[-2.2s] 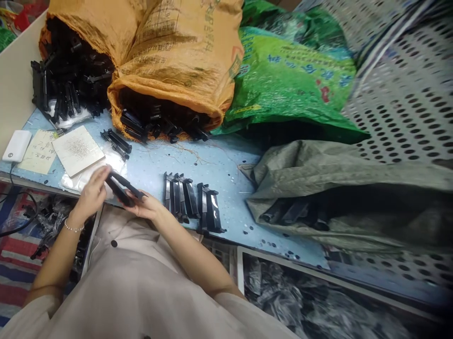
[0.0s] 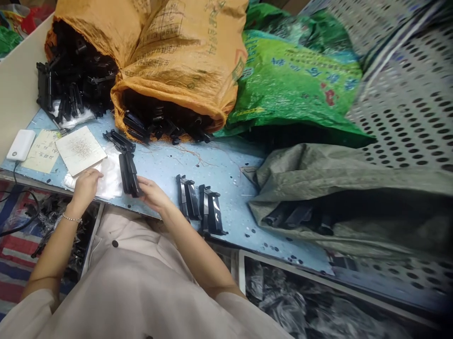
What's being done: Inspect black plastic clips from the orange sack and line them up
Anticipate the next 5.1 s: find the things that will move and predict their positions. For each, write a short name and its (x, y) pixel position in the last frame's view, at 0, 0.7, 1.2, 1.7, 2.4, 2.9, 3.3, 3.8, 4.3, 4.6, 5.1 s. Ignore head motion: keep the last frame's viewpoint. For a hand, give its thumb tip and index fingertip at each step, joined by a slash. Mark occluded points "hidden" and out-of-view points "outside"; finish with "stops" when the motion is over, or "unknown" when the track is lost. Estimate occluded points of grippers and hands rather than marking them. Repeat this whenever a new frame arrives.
black plastic clip bunch: (130, 174) (135, 184) (143, 185) (115, 200) hidden hidden hidden hidden hidden hidden hidden
black plastic clip bunch: (188, 198) (188, 198) (188, 198) (188, 198) (167, 189) (137, 170) (153, 181) (128, 192) hidden hidden hidden
black plastic clip bunch: (212, 210) (212, 210) (212, 210) (212, 210) (212, 210) (212, 210) (212, 210) (212, 210) (211, 210) (175, 187) (157, 175)
small clear plastic bag: (108, 179) (113, 178) (118, 174) (111, 193) hidden hidden hidden hidden hidden hidden hidden
left hand: (101, 178)/(102, 176) (113, 182)/(114, 169) (110, 182)/(117, 169) (104, 228)/(112, 216) (120, 190)/(121, 188) (121, 178)/(115, 180) (110, 181)/(119, 170) (119, 215)/(127, 202) (76, 208)/(71, 207) (140, 183)/(135, 178) (126, 176)/(121, 178)
right hand: (131, 185)/(129, 182) (137, 196)/(135, 194) (142, 200)/(140, 198) unknown

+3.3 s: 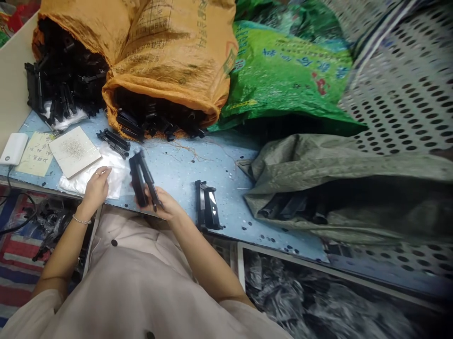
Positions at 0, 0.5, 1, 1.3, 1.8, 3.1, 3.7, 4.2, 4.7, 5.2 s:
black plastic clip bunch: (144, 181) (113, 191) hidden hidden hidden hidden hidden hidden hidden hidden
black plastic clip bunch: (208, 205) (208, 205) (207, 205) (168, 184) (149, 173) (120, 180) hidden hidden hidden hidden
black plastic clip bunch: (114, 142) (114, 142) (114, 142) (114, 142) (114, 142) (114, 142) (115, 141) (148, 181) (155, 175) (180, 195)
small clear plastic bag: (115, 173) (113, 183) hidden hidden hidden hidden hidden hidden hidden hidden
left hand: (105, 181)/(113, 170) (115, 216)/(122, 202) (74, 211)/(69, 210) (135, 182)/(130, 177) (121, 176)/(116, 178) (124, 210)/(127, 190) (77, 209)/(72, 208) (149, 190)/(139, 165) (147, 173)/(149, 168) (153, 176)/(153, 173)
right hand: (141, 192)/(137, 192) (121, 208)/(115, 201) (209, 215)/(210, 208) (168, 195)/(163, 186) (144, 181)/(142, 179) (118, 195)/(117, 192) (125, 146)/(125, 146) (156, 171)/(152, 175) (157, 184)/(157, 192) (172, 125)/(176, 122)

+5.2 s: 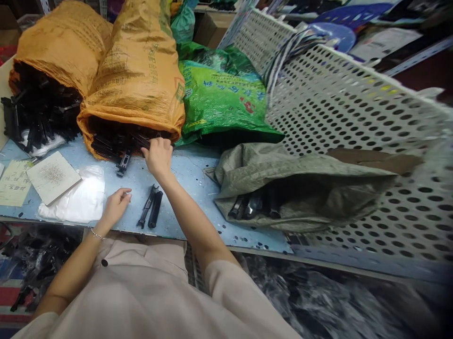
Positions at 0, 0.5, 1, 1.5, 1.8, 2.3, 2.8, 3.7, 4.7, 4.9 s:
black plastic clip bunch: (145, 144) (126, 194) (121, 199) (128, 196) (153, 207) stops
black plastic clip bunch: (124, 163) (124, 163) (124, 163) (130, 163) (123, 177) (116, 196) (122, 203) (149, 204) stops
black plastic clip bunch: hidden hidden hidden hidden hidden hidden (125, 147) (114, 185) (124, 204) (124, 204)
black plastic clip bunch: hidden hidden hidden hidden hidden hidden hidden hidden (135, 160) (121, 188)
left hand: (132, 193)/(132, 190) (121, 173)/(137, 184) (119, 183)/(127, 181) (126, 201)/(125, 198) (110, 178)/(121, 175) (117, 178)/(121, 177) (121, 189)/(116, 197) (118, 186)/(118, 173) (116, 180)/(120, 177) (124, 178)/(126, 171)
right hand: (143, 146)/(147, 143) (150, 185)/(145, 180) (132, 200)/(132, 199) (125, 166)/(135, 161) (130, 176)/(122, 183) (127, 182)/(129, 188) (131, 150)/(129, 145) (123, 173)/(124, 177) (141, 162)/(136, 174) (135, 180)/(132, 186)

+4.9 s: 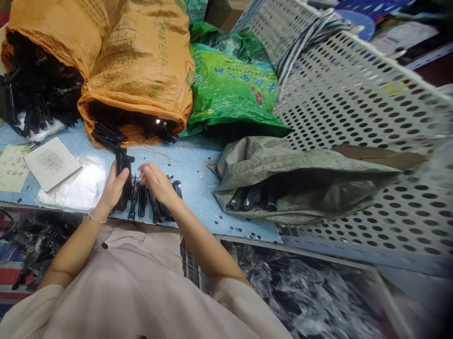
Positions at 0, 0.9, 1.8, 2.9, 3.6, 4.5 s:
black plastic clip bunch: (174, 195) (165, 194) (179, 192) stops
black plastic clip bunch: (126, 193) (126, 193) (126, 193) (133, 193) (124, 185) (105, 189)
black plastic clip bunch: (123, 177) (117, 187) (112, 177) (35, 253) hidden hidden
small clear plastic bag: hidden hidden (94, 186) (47, 226) hidden hidden
left hand: (127, 167)/(129, 160) (118, 174)/(118, 173) (93, 183)/(91, 184) (41, 250)/(48, 241) (98, 188)/(98, 191) (90, 205)/(99, 189)
right hand: (139, 169)/(134, 175) (165, 193)/(166, 181) (116, 185)/(114, 187) (126, 205)/(129, 198) (128, 193)/(124, 188) (107, 195)/(104, 199)

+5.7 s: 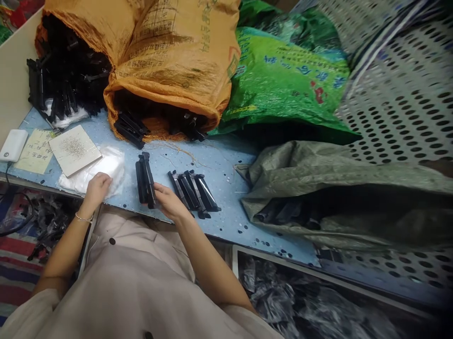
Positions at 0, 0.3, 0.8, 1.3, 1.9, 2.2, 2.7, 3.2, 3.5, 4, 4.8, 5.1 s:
black plastic clip bunch: (205, 192) (205, 192) (205, 192) (205, 192) (205, 192) (205, 192) (205, 192) (205, 192) (205, 192) (205, 192) (199, 191) (194, 189)
black plastic clip bunch: (193, 193) (193, 193) (193, 193) (193, 193) (171, 187) (153, 175) (140, 169) (141, 170) (142, 186) (134, 182) (60, 216) hidden
black plastic clip bunch: (145, 180) (123, 169) (125, 188) (96, 202) hidden hidden hidden hidden hidden hidden hidden hidden
small clear plastic bag: (113, 174) (109, 175) (110, 170) (98, 194) hidden hidden hidden hidden hidden hidden hidden hidden
small clear plastic bag: hidden hidden hidden hidden (122, 180) (122, 175) (116, 173) (120, 175) (117, 173) (122, 173) (70, 218) hidden
left hand: (113, 180)/(113, 184) (109, 178)/(108, 179) (104, 182)/(112, 165) (92, 226)/(100, 218) (120, 189)/(117, 188) (122, 178)/(120, 180) (115, 178)/(111, 175) (108, 180)/(117, 176) (109, 181)/(118, 178) (110, 189)/(121, 177) (64, 217)/(67, 213) (99, 205)/(101, 204)
right hand: (145, 190)/(139, 187) (124, 179)/(124, 179) (128, 194)/(125, 196) (130, 204)/(124, 195) (175, 197)/(175, 188) (149, 187)/(145, 185) (137, 180)/(135, 178) (141, 184)/(140, 182) (143, 197)/(137, 196) (135, 188)/(127, 186) (198, 196)/(198, 187) (195, 200)/(192, 198)

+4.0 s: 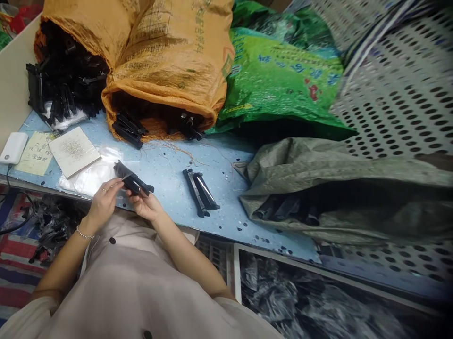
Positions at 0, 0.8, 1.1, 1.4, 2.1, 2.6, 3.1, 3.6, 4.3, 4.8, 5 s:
black plastic clip bunch: (200, 191) (198, 190) (193, 188) (161, 175) (153, 171) (149, 192) (132, 186) (136, 176) (45, 226) hidden hidden
black plastic clip bunch: (133, 182) (61, 217) hidden hidden hidden hidden hidden hidden hidden hidden hidden
black plastic clip bunch: (128, 132) (128, 132) (128, 132) (128, 132) (128, 132) (128, 132) (128, 132) (128, 132) (128, 132) (132, 133) (136, 153)
small clear plastic bag: (122, 173) (71, 219) hidden hidden hidden hidden hidden hidden hidden hidden hidden
small clear plastic bag: hidden (127, 180) (127, 180) (130, 176) (132, 182) (138, 179) (110, 170) (134, 168) (71, 235) hidden hidden
left hand: (110, 189)/(121, 177) (65, 218)/(67, 214) (99, 205)/(101, 204) (133, 180)/(132, 182) (121, 184)/(129, 177) (130, 197)/(144, 179) (106, 181)/(107, 173) (130, 198)/(136, 181) (61, 222)/(65, 219) unknown
right hand: (135, 188)/(127, 186) (197, 195)/(197, 186) (194, 199)/(192, 197) (162, 188)/(158, 188) (153, 183)/(153, 183) (147, 200)/(144, 200) (136, 194)/(130, 196) (137, 190)/(141, 183) (113, 204)/(105, 207) (138, 143)/(138, 138) (141, 166)/(143, 157)

